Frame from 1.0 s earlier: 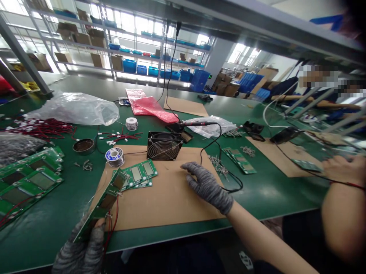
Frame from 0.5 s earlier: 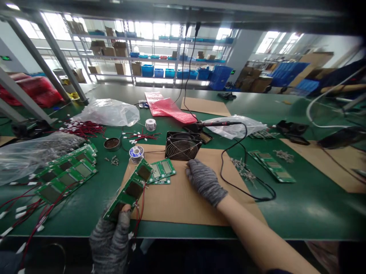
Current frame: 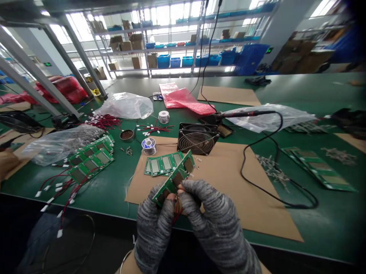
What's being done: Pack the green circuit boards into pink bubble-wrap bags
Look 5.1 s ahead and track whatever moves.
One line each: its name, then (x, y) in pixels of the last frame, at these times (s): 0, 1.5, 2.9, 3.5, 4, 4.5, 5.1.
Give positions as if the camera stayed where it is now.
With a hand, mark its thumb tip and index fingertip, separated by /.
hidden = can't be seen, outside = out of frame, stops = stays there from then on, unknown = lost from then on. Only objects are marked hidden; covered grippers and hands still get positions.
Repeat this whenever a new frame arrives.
green circuit board with red wires: (174, 179) (196, 179) (199, 186) (200, 189) stops
left hand: (170, 195)/(172, 189) (190, 196)/(191, 184) (193, 209)/(196, 196) (194, 211)/(197, 197) stops
right hand: (185, 192)/(182, 188) (202, 191)/(195, 188) (209, 200)/(203, 194) (213, 189)/(212, 183) (210, 187)/(211, 186) (213, 189)/(213, 184) (210, 205)/(210, 202)

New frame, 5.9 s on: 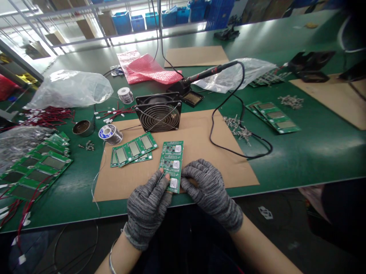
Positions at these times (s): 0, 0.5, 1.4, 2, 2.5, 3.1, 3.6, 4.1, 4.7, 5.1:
left hand: (166, 189)/(167, 177) (166, 189)/(167, 176) (166, 189)/(167, 176) (166, 189)/(167, 176) (167, 189)/(168, 176) (166, 189)/(168, 176) (166, 190)/(168, 176) (162, 199)/(158, 180) (171, 224)/(172, 211) (168, 196)/(161, 201)
right hand: (181, 180)/(181, 177) (185, 162)/(184, 159) (185, 160)/(184, 160) (186, 160)/(185, 160) (189, 155)/(188, 149) (186, 147)/(185, 145) (187, 146)/(185, 145) (202, 155)/(202, 142) (193, 216)/(190, 224) (184, 182)/(183, 176)

